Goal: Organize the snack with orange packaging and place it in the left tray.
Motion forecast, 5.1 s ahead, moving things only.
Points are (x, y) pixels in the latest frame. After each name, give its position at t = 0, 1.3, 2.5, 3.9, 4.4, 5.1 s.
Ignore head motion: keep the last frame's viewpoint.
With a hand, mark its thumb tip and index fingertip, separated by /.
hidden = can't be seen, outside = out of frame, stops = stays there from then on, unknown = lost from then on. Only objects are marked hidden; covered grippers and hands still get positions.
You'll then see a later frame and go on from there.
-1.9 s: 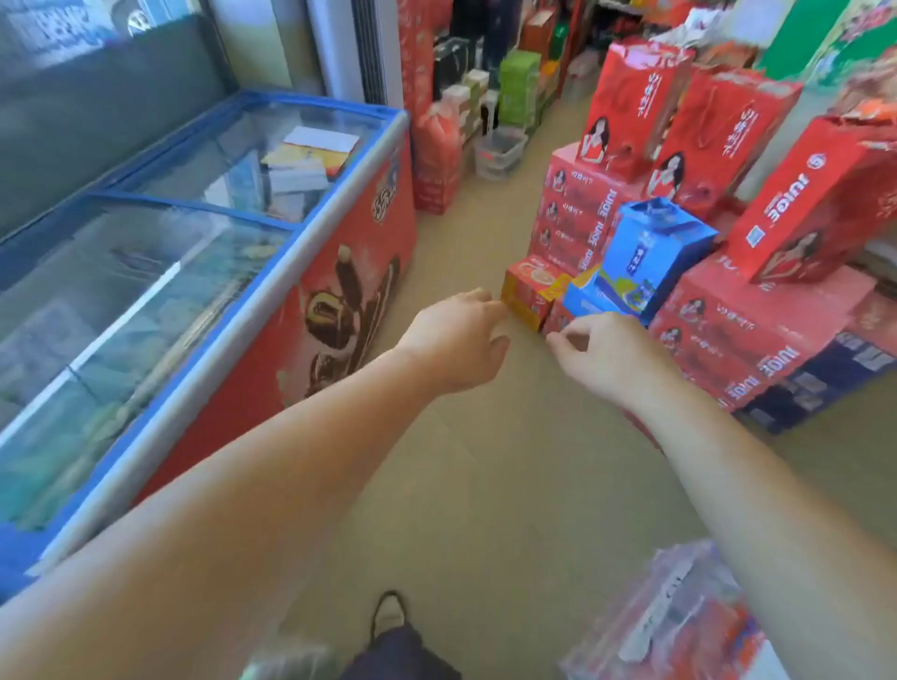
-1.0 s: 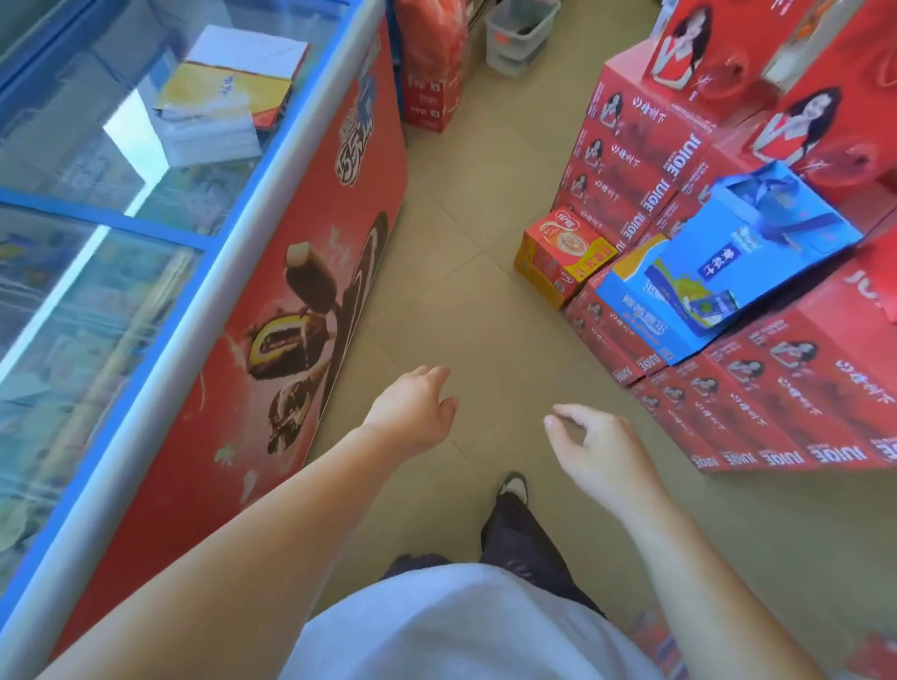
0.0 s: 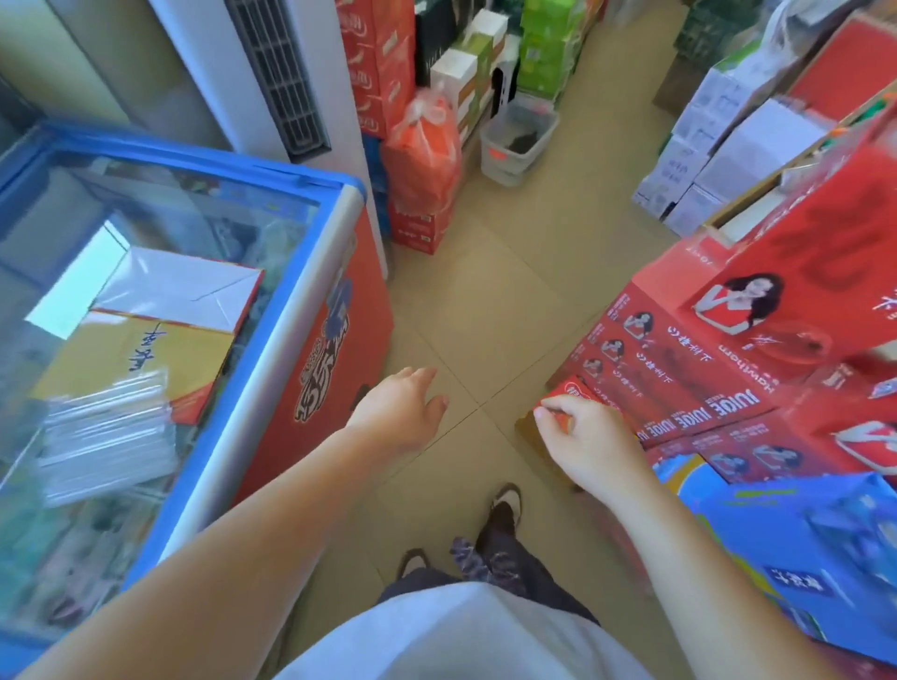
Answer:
left hand: (443, 395)/(429, 368) (590, 66)/(584, 66) outside/(844, 6) outside outside outside
right hand: (540, 410)/(539, 405) (640, 67)/(641, 81) outside/(851, 16) outside outside outside

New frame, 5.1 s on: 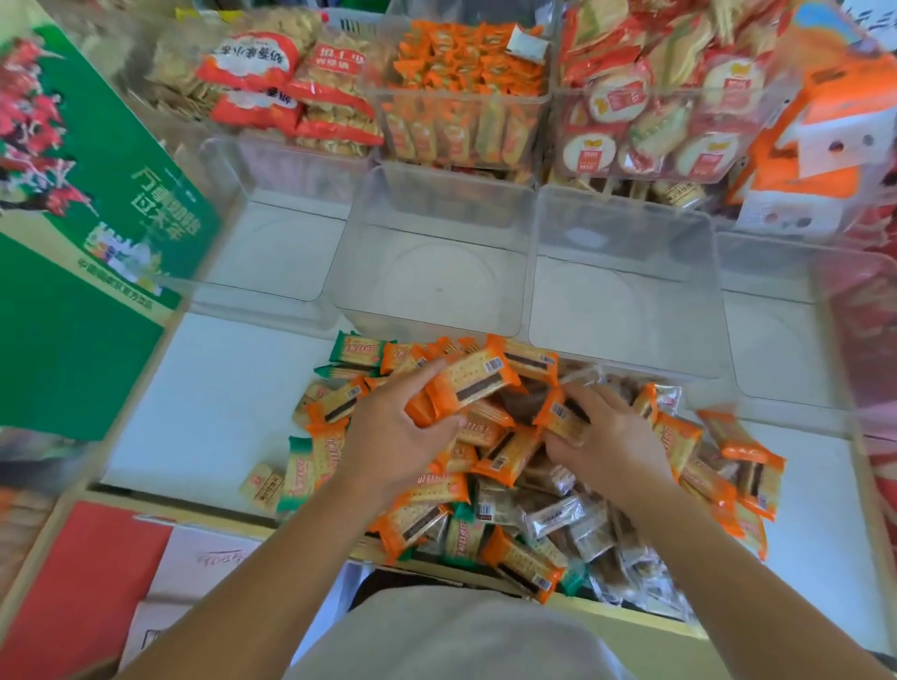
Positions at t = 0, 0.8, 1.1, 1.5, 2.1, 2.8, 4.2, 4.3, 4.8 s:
green-edged cracker packet: (299, 474) (299, 474) (299, 474) (299, 474) (298, 454) (189, 424) (166, 449) stops
tan square biscuit packet: (262, 485) (262, 485) (262, 485) (262, 485) (262, 485) (262, 485) (288, 432) (310, 429) (395, 458)
orange cracker packet: (328, 454) (328, 454) (328, 454) (328, 454) (329, 475) (255, 363) (211, 343) stops
bunch of orange cracker packets: (465, 381) (200, 384) (183, 373) stops
pair of orange cracker packets: (561, 416) (265, 391) (248, 378) stops
left hand: (464, 418)/(445, 354) (202, 394)/(166, 369) (178, 434)/(157, 413) (303, 491)/(253, 459) (288, 473)/(280, 455) (179, 421)/(168, 433) (287, 437)/(276, 414) (290, 434)/(285, 420) (360, 486)/(334, 462)
right hand: (549, 436)/(561, 389) (222, 365)/(268, 338) (205, 353)/(267, 336) (279, 417)/(275, 422) (317, 479)/(313, 415) (245, 362)/(258, 349) (286, 445)/(287, 415) (300, 444)/(304, 418) (391, 468)/(414, 450)

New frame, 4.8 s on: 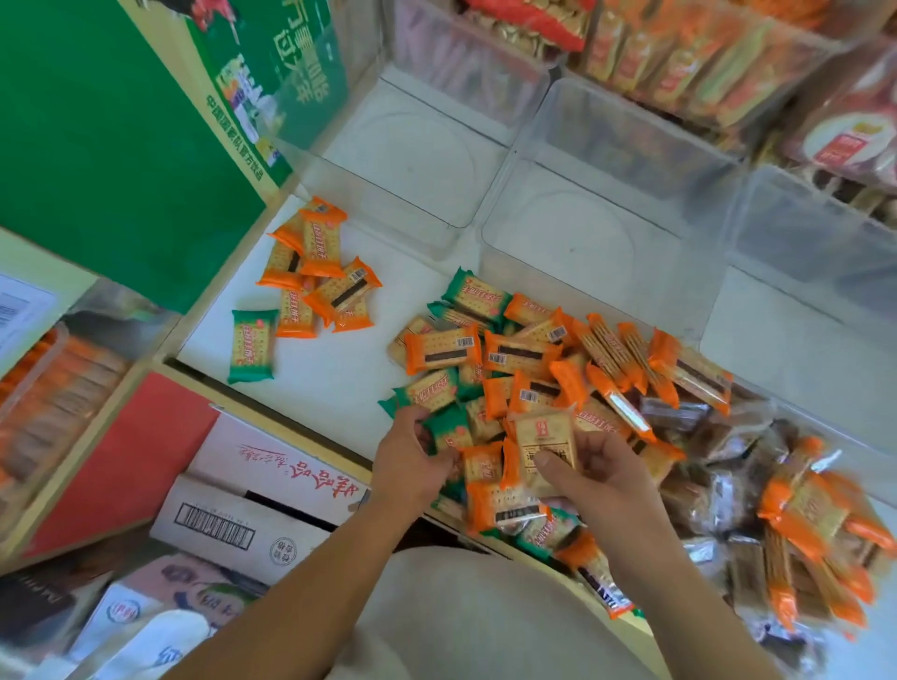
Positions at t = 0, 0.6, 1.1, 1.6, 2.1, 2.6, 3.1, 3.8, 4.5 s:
tan square biscuit packet: (545, 449) (598, 462) (781, 498) outside outside outside outside stops
brown clear-wrapped biscuit packet: hidden hidden hidden (768, 421) outside outside outside stops
small brown biscuit packet: hidden hidden hidden hidden hidden hidden (876, 584) (877, 588) outside
bunch of orange cracker packets: hidden hidden hidden hidden hidden hidden (867, 612) (867, 612) (846, 644)
bunch of orange cracker packets: hidden hidden hidden hidden hidden (850, 543) (850, 543) (850, 543) (850, 579)
left hand: (459, 448)/(434, 414) (508, 416)/(495, 382) (719, 435)/(726, 411) (803, 443)/(802, 396) outside outside outside outside outside/(855, 632)
right hand: (536, 457)/(556, 441) (590, 466)/(608, 457) (776, 498)/(780, 507) outside/(886, 547) outside outside outside (861, 594)/(881, 562) outside

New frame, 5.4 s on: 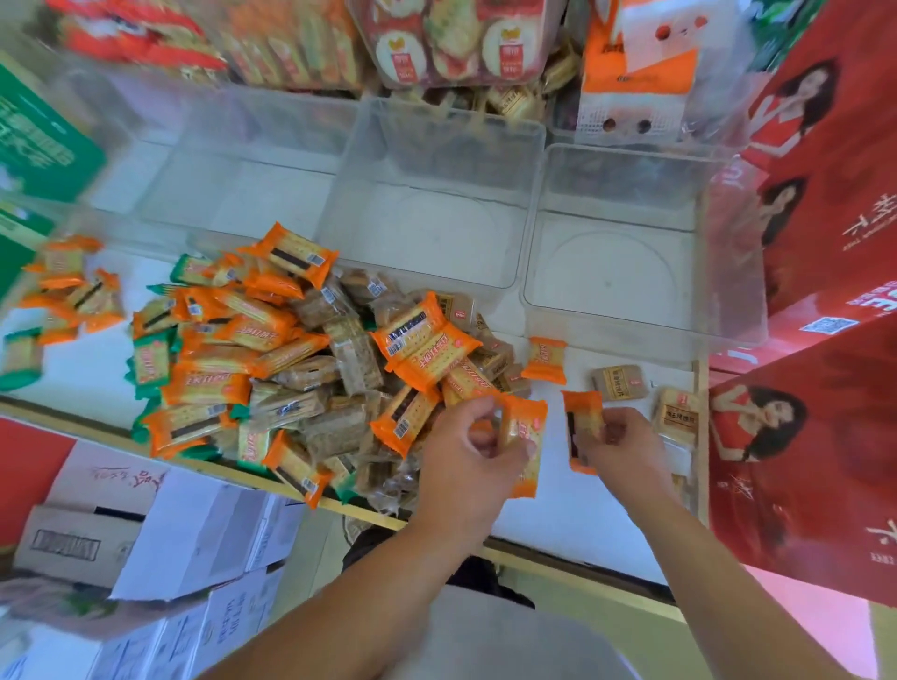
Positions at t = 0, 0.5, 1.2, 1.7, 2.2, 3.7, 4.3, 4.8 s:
bunch of orange cracker packets: (520, 443) (425, 386) (440, 339) (425, 345) (399, 375) (26, 293) stops
bunch of orange cracker packets: (583, 428) (476, 402) (483, 395) (523, 384) (465, 382) (80, 251) (88, 272) (88, 272)
handful of orange cracker packets: hidden hidden hidden hidden hidden hidden (121, 307) (127, 284)
left hand: (529, 439)/(507, 403) (423, 373)/(410, 383) (449, 352)/(419, 325) (430, 322)/(407, 289) (404, 349)/(374, 318) (18, 305)/(9, 290) (102, 345)/(100, 322) (130, 297)/(114, 303)
right hand: (579, 425)/(589, 421) (458, 373)/(477, 389) (474, 364)/(479, 367) (516, 359)/(533, 343) (449, 362)/(462, 337) (40, 239)/(74, 228) (71, 299)/(64, 297) (169, 282)/(176, 266)

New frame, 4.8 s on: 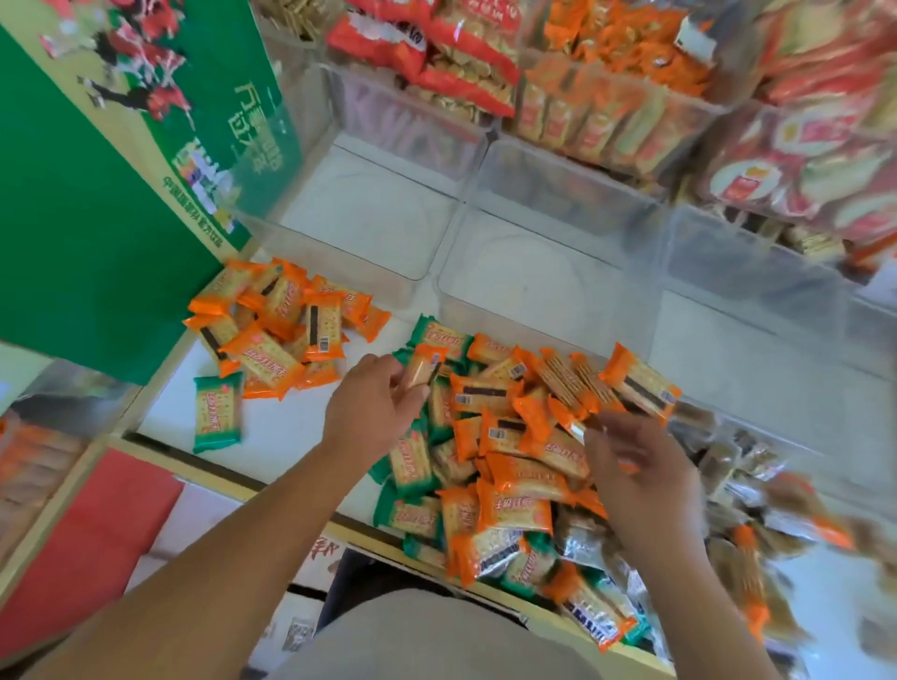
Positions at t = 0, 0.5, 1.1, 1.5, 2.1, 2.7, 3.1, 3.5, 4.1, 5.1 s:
handful of orange cracker packets: (419, 370) (577, 416) (535, 416) (345, 386) (232, 310) (251, 307) stops
handful of orange cracker packets: (641, 383) (626, 387) (640, 379) (439, 386) (316, 303) (306, 295) stops
handful of orange cracker packets: hidden hidden hidden hidden hidden (475, 534) (475, 534) (471, 524) (474, 489) (450, 438)
handful of orange cracker packets: hidden hidden hidden hidden hidden hidden (526, 492) (515, 490) (520, 469) (515, 404)
left hand: (426, 389)/(403, 391) (597, 420)/(561, 392) (557, 419)/(513, 380) (363, 383)/(324, 381) (226, 325)/(204, 308) (399, 470)/(394, 449) (474, 517)/(449, 479) (492, 564)/(452, 506) (480, 491)/(459, 473) (438, 435)/(423, 412)
right hand: (591, 434)/(598, 415) (603, 422)/(628, 368) (643, 403)/(664, 366) (447, 393)/(465, 385) (296, 289)/(319, 304) (432, 404)/(424, 408) (543, 520)/(557, 487) (494, 546)/(519, 457) (510, 502)/(520, 423) (499, 415)/(520, 346)

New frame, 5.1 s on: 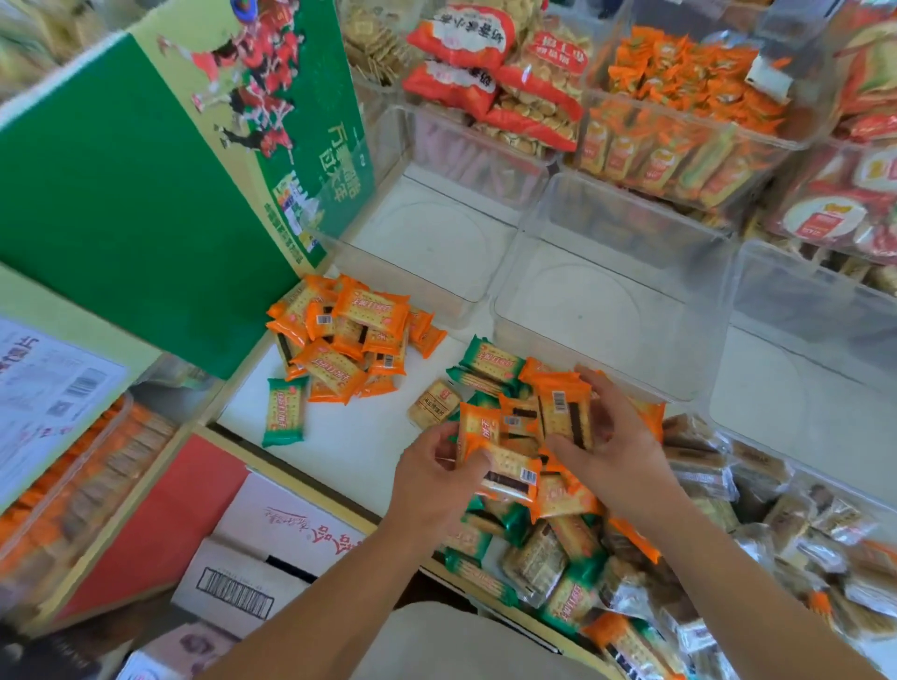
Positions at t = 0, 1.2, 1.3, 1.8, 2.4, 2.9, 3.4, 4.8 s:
handful of orange cracker packets: (498, 456) (261, 402) stops
handful of orange cracker packets: (565, 428) (334, 428) stops
handful of orange cracker packets: hidden (538, 442) (538, 442) (549, 441) (563, 417) (574, 410) (371, 396) (268, 349)
handful of orange cracker packets: hidden (615, 404) (615, 404) (615, 404) (612, 400) (664, 421) (467, 392) (305, 334)
left hand: (487, 451)/(473, 428) (280, 442)/(264, 419) (306, 446)/(300, 422) (532, 446)/(512, 418) (552, 423)/(545, 404) (569, 435)/(556, 394) (387, 401)/(356, 428) (381, 402)/(384, 392)
right hand: (548, 437)/(573, 371) (337, 436)/(365, 417) (348, 441)/(366, 427) (577, 493)/(575, 477) (615, 417)/(632, 386) (660, 441)/(687, 412) (463, 415)/(484, 387) (393, 395)/(394, 391)

